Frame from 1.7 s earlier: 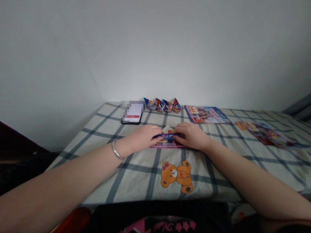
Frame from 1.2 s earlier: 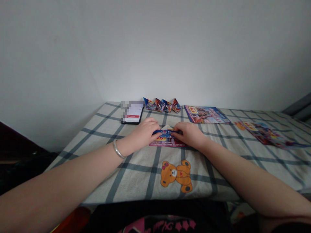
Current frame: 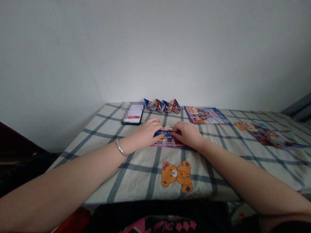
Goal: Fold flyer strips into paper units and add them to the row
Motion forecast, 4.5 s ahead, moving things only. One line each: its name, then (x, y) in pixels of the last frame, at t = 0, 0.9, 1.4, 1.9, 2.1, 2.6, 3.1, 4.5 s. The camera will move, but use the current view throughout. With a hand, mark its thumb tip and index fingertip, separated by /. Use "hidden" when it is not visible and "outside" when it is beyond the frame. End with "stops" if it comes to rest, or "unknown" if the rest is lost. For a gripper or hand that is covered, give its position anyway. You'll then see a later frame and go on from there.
left hand: (164, 135)/(164, 132) (161, 134)/(168, 132) (162, 138)/(171, 137) (162, 140)/(170, 137) (162, 140)/(168, 137) (160, 139)/(168, 137) (158, 137)/(164, 138) unknown
right hand: (172, 133)/(175, 134) (173, 131)/(176, 131) (176, 128)/(176, 128) (176, 134)/(171, 135) (176, 134)/(170, 135) (182, 133)/(176, 135) (190, 131)/(184, 134) (187, 127)/(184, 128)

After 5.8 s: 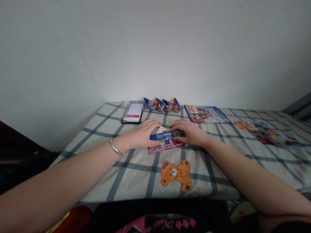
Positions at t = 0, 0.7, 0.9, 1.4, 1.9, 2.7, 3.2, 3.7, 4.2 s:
partly folded colorful paper flyer: (165, 139) (165, 131) (164, 128) (168, 128) (168, 131) (167, 130) (166, 131) (166, 130) (165, 128)
left hand: (161, 144)/(161, 127) (159, 132)/(162, 118) (157, 128)/(159, 119) (156, 127)/(159, 128) (156, 129)/(159, 130) (159, 138)/(167, 132) (161, 147)/(169, 142) (163, 146)/(169, 143) (163, 147)/(171, 140)
right hand: (174, 138)/(171, 132) (176, 132)/(174, 126) (178, 128)/(176, 125) (179, 129)/(179, 130) (181, 130)/(179, 131) (180, 133)/(178, 135) (178, 136)/(175, 136) (176, 133)/(176, 134) (173, 135)/(173, 134)

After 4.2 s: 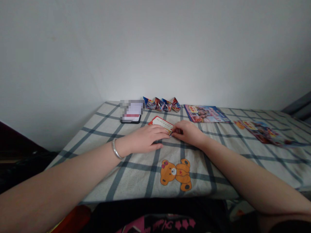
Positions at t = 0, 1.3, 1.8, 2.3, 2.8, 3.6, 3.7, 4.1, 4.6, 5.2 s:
left hand: (163, 146)/(170, 139) (165, 146)/(170, 138) (163, 145)/(169, 139) (165, 147)/(172, 137) (164, 144)/(169, 139) (164, 141)/(169, 139) (164, 142)/(168, 138) (166, 146)/(165, 136) (160, 139)/(162, 137) (161, 139)/(159, 134)
right hand: (173, 134)/(173, 134) (182, 136)/(178, 139) (186, 134)/(181, 137) (180, 130)/(176, 128) (183, 128)/(175, 128) (177, 132)/(174, 133) (176, 133)/(174, 134) (172, 136)/(171, 136) (178, 132)/(175, 132) (174, 137)/(172, 138)

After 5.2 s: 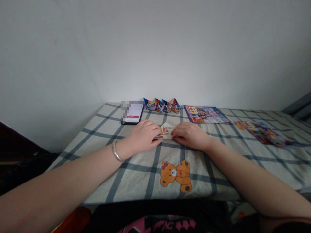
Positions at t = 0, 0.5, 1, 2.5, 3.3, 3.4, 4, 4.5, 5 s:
left hand: (161, 140)/(159, 136) (162, 140)/(160, 136) (162, 134)/(157, 134) (161, 133)/(165, 132) (160, 138)/(168, 136) (160, 138)/(168, 136) (161, 137)/(170, 128) (160, 140)/(164, 139) (163, 137)/(161, 137)
right hand: (174, 138)/(173, 139) (174, 138)/(173, 137) (172, 134)/(175, 133) (172, 131)/(173, 128) (177, 133)/(174, 132) (178, 133)/(175, 132) (179, 132)/(174, 126) (180, 136)/(177, 137) (179, 135)/(181, 137)

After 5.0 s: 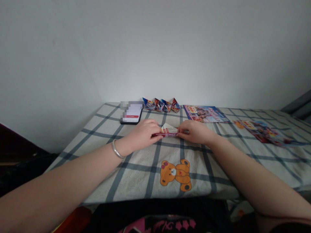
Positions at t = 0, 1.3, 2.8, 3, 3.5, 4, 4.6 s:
left hand: (162, 137)/(161, 137) (160, 136)/(169, 137) (160, 141)/(169, 137) (161, 141)/(169, 136) (164, 144)/(170, 133) (162, 141)/(168, 134) (156, 138)/(161, 139)
right hand: (178, 134)/(181, 136) (174, 129)/(174, 128) (190, 131)/(185, 134) (192, 129)/(187, 132) (178, 132)/(171, 133) (178, 134)/(171, 134) (182, 132)/(177, 133)

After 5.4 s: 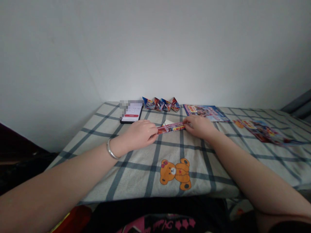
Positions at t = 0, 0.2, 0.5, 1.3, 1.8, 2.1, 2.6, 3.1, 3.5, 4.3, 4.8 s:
left hand: (157, 135)/(154, 136) (158, 134)/(156, 132) (158, 134)/(161, 125) (159, 135)/(167, 128) (159, 133)/(173, 131) (159, 134)/(174, 130) (157, 134)/(164, 134) (159, 141)/(166, 137) (160, 141)/(167, 141) (163, 144)/(171, 138) (162, 143)/(170, 138)
right hand: (186, 125)/(184, 125) (180, 128)/(179, 124) (177, 132)/(175, 127) (175, 134)/(173, 130) (174, 132)/(170, 130) (175, 134)/(170, 129) (175, 136)/(171, 132) (175, 136)/(172, 134) (172, 135)/(172, 134) (170, 134)/(172, 133) (175, 135)/(172, 138)

